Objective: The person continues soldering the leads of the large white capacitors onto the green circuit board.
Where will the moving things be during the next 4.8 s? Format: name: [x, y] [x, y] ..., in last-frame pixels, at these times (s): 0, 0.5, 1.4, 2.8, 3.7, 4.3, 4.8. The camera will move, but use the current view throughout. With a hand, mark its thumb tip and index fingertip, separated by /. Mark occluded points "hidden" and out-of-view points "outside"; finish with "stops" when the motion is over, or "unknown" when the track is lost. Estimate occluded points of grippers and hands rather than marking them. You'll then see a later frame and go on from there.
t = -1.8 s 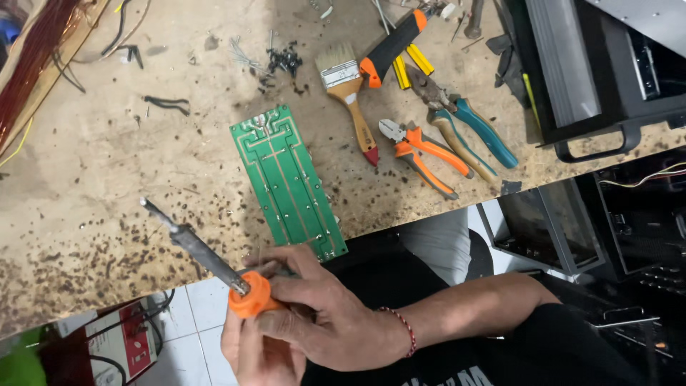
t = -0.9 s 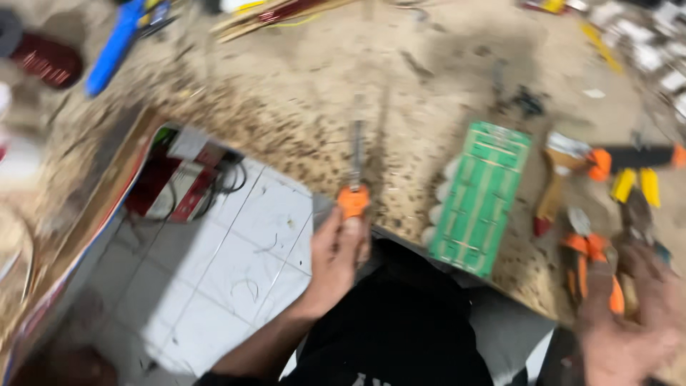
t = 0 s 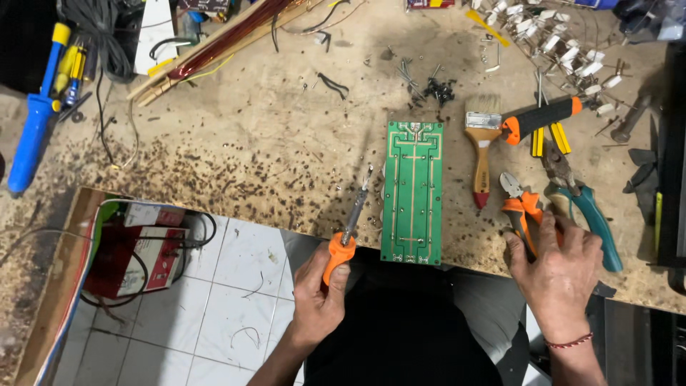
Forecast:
orange-handled soldering iron: [344, 241] [429, 256] [570, 276] [495, 299] stops
left hand: [344, 267]/[348, 246] [421, 302]/[425, 278] [378, 263]/[380, 265] [381, 226]/[383, 219] stops
right hand: [510, 237]/[548, 211] [437, 301]/[436, 274] [538, 297]/[526, 293] [510, 335]/[516, 299] [508, 334]/[516, 296] [505, 331]/[511, 290] [505, 331]/[511, 291]

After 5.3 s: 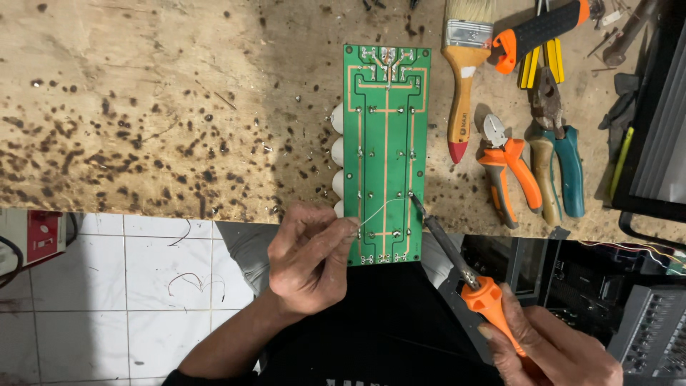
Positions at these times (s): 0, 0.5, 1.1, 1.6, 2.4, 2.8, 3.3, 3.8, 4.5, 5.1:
solder wire: [377, 210] [379, 212] [388, 209] [387, 209] [387, 209] [388, 211] [392, 210] [395, 209] [399, 210] [356, 179]
left hand: [349, 230]/[348, 222] [359, 230]/[359, 220] [370, 227]/[367, 218] [369, 227]/[366, 219] [370, 228]/[366, 218] [370, 227]/[367, 216] [377, 224]/[377, 219] [376, 224]/[380, 219] [380, 227]/[388, 219] [393, 177]/[308, 114]
right hand: [491, 332]/[503, 288] [484, 330]/[502, 287] [486, 329]/[503, 282] [488, 330]/[501, 286] [488, 332]/[502, 285] [487, 330]/[502, 291] [494, 332]/[504, 288] [485, 334]/[500, 295] [486, 340]/[504, 291] [491, 333]/[492, 303]

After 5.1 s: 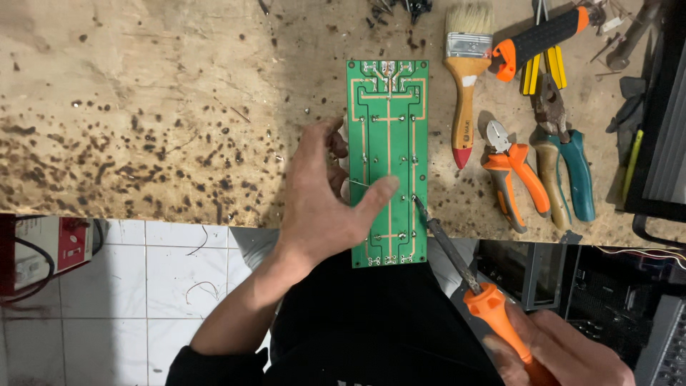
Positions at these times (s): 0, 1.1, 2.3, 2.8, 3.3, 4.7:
orange-handled soldering iron: [480, 294] [486, 295] [482, 294] [496, 297] [489, 295] [464, 302]
left hand: [393, 182]/[314, 125] [386, 174]/[351, 128] [384, 173]/[353, 131] [384, 173]/[353, 130] [386, 177]/[361, 121] [380, 173]/[360, 125]
right hand: [496, 335]/[496, 305] [505, 350]/[514, 312] [493, 335]/[506, 313] [511, 343]/[514, 324] [495, 333]/[510, 292] [472, 347]/[489, 301]

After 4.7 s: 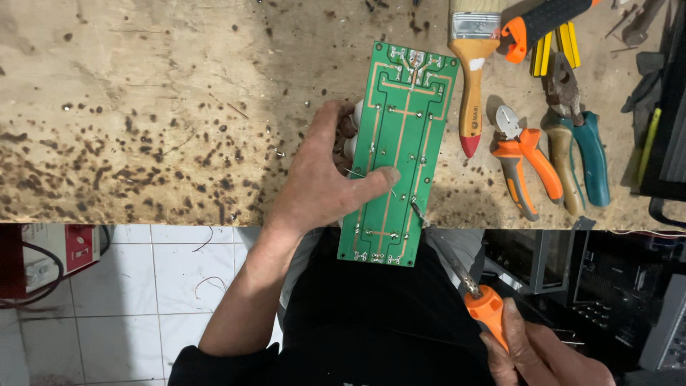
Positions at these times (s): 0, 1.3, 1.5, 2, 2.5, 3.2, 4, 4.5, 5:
orange-handled soldering iron: [479, 297] [475, 299] [477, 302] [474, 301] [472, 301] [491, 306] [451, 233] [556, 242] [545, 271]
solder wire: [359, 175] [358, 173] [359, 172] [357, 173] [358, 173] [359, 173] [370, 259] [419, 295] [473, 333]
left hand: [391, 170]/[368, 120] [390, 169]/[368, 119] [392, 169]/[369, 117] [392, 168]/[370, 116] [391, 169]/[370, 117] [396, 169]/[370, 118] [353, 247]/[354, 231] [391, 290]/[396, 260] [472, 356]/[480, 318]
right hand: [488, 342]/[505, 296] [492, 336]/[507, 305] [490, 335]/[510, 302] [491, 330]/[508, 303] [491, 338]/[506, 304] [497, 336]/[511, 302] [430, 272]/[427, 260] [504, 263]/[499, 265] [481, 313]/[487, 293]

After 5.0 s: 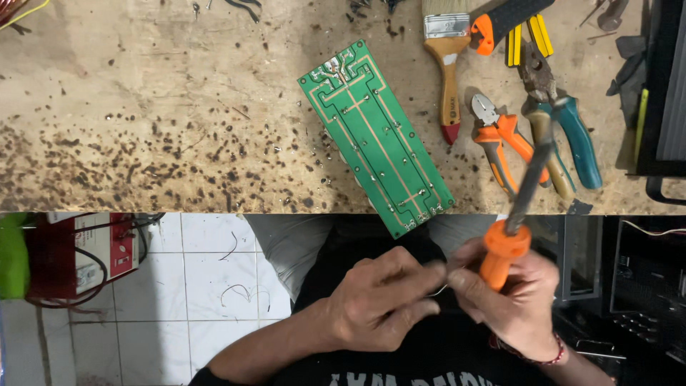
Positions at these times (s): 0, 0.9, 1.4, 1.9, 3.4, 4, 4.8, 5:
orange-handled soldering iron: [510, 233] [520, 239] [489, 247] [499, 243] [491, 247] stops
solder wire: [441, 289] [368, 187] [373, 188] [385, 183] stops
left hand: [434, 305]/[439, 269] [350, 197]/[346, 194] [356, 201]/[352, 194] [368, 195]/[361, 188] [371, 194]/[363, 185] stops
right hand: [453, 275]/[459, 257] [516, 291]/[543, 252] [507, 285]/[509, 255] [513, 281]/[520, 249] [503, 280]/[515, 241] [508, 292]/[516, 253] [508, 300]/[512, 249] [512, 293]/[516, 251]

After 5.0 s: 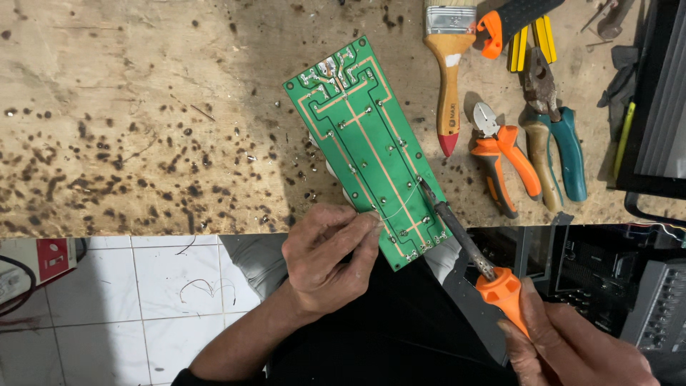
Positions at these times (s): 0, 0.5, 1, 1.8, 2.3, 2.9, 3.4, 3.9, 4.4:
solder wire: [396, 211] [397, 212] [398, 211] hidden hidden [376, 209] stops
left hand: [378, 222]/[371, 219] [380, 224]/[375, 218] [380, 221]/[375, 219] [354, 208]/[348, 209] [399, 173]/[292, 100] [390, 171]/[335, 123] stops
right hand: [516, 325]/[522, 282] [515, 329]/[519, 283] [509, 334]/[518, 280] [513, 334]/[517, 291] [515, 344]/[519, 287] [531, 324]/[523, 275] [518, 327]/[517, 285] [517, 335]/[523, 274] [521, 331]/[523, 279]

